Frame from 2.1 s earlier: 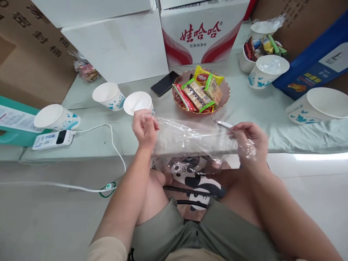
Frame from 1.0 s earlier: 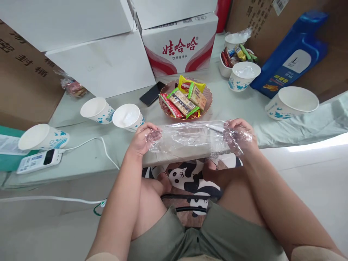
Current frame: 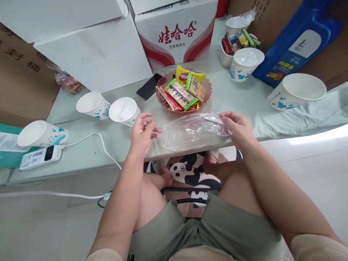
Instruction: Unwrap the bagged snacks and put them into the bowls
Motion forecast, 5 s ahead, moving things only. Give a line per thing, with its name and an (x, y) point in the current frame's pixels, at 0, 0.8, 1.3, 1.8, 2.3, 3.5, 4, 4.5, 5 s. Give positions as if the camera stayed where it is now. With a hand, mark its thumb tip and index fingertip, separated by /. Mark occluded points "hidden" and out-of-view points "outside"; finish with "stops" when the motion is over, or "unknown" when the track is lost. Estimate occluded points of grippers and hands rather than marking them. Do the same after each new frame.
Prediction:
clear plastic wrap: (195, 130) (194, 145) (187, 144) (166, 138) (177, 134) (183, 139) (186, 131) (182, 127) (177, 130)
left hand: (156, 122)/(151, 116) (164, 152)/(165, 149) (181, 121)/(174, 128) (162, 125)/(155, 135) (171, 128)/(166, 127) (180, 146)/(180, 139) (185, 144)/(182, 136) (174, 130)/(174, 134) (160, 122)/(161, 128)
right hand: (219, 117)/(220, 119) (221, 123)/(223, 117) (229, 104)/(216, 101) (173, 132)/(176, 129) (183, 129)/(182, 129) (188, 135)/(191, 134) (185, 129)/(188, 128) (186, 131)/(182, 127) (189, 126)/(187, 127)

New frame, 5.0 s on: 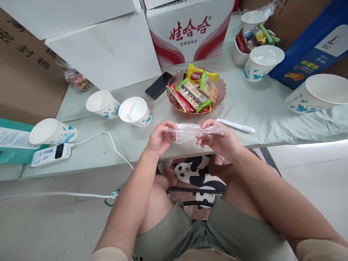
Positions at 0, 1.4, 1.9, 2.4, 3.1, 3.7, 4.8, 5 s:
clear plastic wrap: (190, 133) (184, 136) (154, 127) (129, 119) (104, 118) hidden hidden hidden
pink snack packet bundle: (79, 82) (79, 82) (79, 82) (79, 82) (79, 82) (82, 92) (195, 128) (207, 134)
left hand: (173, 123)/(174, 130) (166, 130)/(168, 127) (111, 122)/(112, 124) (91, 127)/(91, 129) (97, 123)/(97, 123) (93, 122)/(93, 124) (105, 129)/(119, 137) (189, 144)/(186, 126)
right hand: (205, 129)/(201, 130) (188, 143)/(190, 142) unknown

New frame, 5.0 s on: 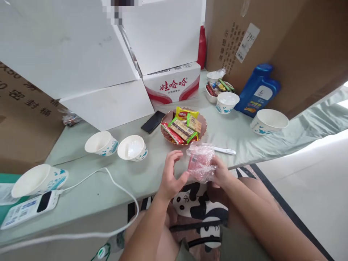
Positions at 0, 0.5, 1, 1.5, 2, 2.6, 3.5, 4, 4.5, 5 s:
clear plastic wrap: hidden hidden hidden hidden hidden hidden (181, 162) (189, 158) (186, 159) (184, 164)
pink snack packet bundle: (200, 162) (195, 159) (185, 155) (187, 155) (187, 154) (163, 152) (185, 162) (191, 157) (192, 157) (190, 160)
white utility knife: (222, 150) (216, 148) (220, 146) (205, 160) (199, 158) (207, 157) (225, 148) stops
left hand: (187, 175)/(182, 159) (202, 165)/(185, 147) (189, 166)/(184, 152) (189, 168)/(187, 154) (188, 166)/(191, 156) (169, 155)/(156, 150) (165, 159)/(164, 164) (170, 158)/(166, 154) (165, 157)/(165, 158) (161, 160)/(163, 163)
right hand: (204, 154)/(199, 157) (219, 150)/(216, 144) (222, 149)/(217, 153) (208, 159)/(201, 166) (202, 162)/(200, 171) (209, 161)/(207, 164) (199, 162)/(196, 163) (212, 155)/(206, 147) (209, 163)/(208, 165) (202, 163)/(199, 165)

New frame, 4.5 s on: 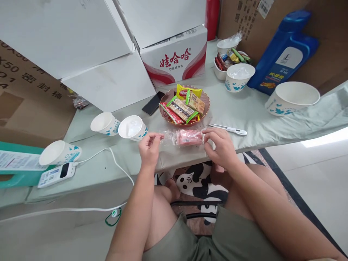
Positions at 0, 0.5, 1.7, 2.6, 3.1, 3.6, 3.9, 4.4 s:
clear plastic wrap: (182, 138) (180, 143) (184, 147) (137, 155) (152, 146) (151, 146) (149, 153) (181, 146)
pink snack packet bundle: (189, 137) (187, 140) (193, 141) (183, 108) (178, 95) (184, 92) (190, 95) (190, 95)
left hand: (159, 135)/(160, 137) (156, 138)/(159, 142) (162, 132)/(169, 135) (129, 131)/(133, 144) (143, 121)/(143, 134) (144, 125)/(143, 135) (145, 131)/(144, 140) (155, 133)/(151, 134)
right hand: (207, 142)/(205, 145) (200, 143)/(197, 145) (190, 147)/(185, 138) unknown

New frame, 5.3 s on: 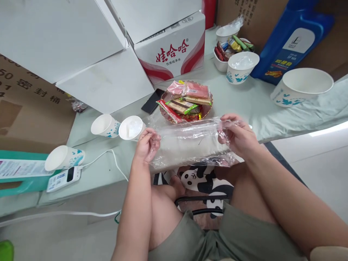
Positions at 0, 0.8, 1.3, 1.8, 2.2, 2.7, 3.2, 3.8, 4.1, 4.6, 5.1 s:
clear plastic wrap: (191, 144) (192, 143) (197, 179) (198, 150) (199, 148) (196, 151) (197, 143) (194, 144) (195, 149) (197, 152) (118, 126)
left hand: (156, 134)/(153, 135) (176, 143)/(171, 127) (175, 149)/(178, 139) (195, 150)/(190, 147) (183, 142)/(181, 142) (183, 142)/(181, 143) (189, 147)/(184, 142) (175, 141)/(173, 141) (187, 150)/(178, 144) (203, 157)/(202, 145) (121, 134)/(120, 127)
right hand: (221, 124)/(218, 122) (223, 147)/(212, 130) (203, 159)/(199, 147) (207, 142)/(205, 142) (218, 140)/(215, 143) (212, 137)/(213, 136) (212, 139)/(215, 133) (219, 140)/(212, 140) (209, 147)/(209, 137) (204, 156)/(193, 150) (204, 150)/(198, 144)

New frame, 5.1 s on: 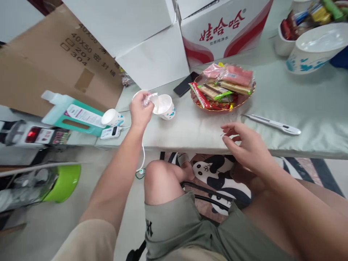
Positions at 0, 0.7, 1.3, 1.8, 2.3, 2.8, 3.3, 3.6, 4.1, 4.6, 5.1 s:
clear plastic wrap: (151, 99) (156, 105) (159, 109) (159, 109) hidden hidden hidden hidden hidden hidden hidden
round white plastic container: hidden hidden (126, 73) (126, 73) (126, 73) (125, 77) (119, 93) (124, 90) stops
wrapped blue and yellow snack bundle: hidden hidden hidden (133, 66) (133, 66) (133, 66) (133, 66) (136, 85) (121, 73) (154, 95) (198, 124)
right hand: (223, 137)/(219, 131) (184, 142)/(177, 139) (176, 145)/(178, 146) (111, 97)/(118, 100) (121, 90)/(119, 86) (128, 84)/(129, 81) (122, 97)/(125, 95) (121, 95)/(117, 84) (104, 85)/(97, 74) unknown

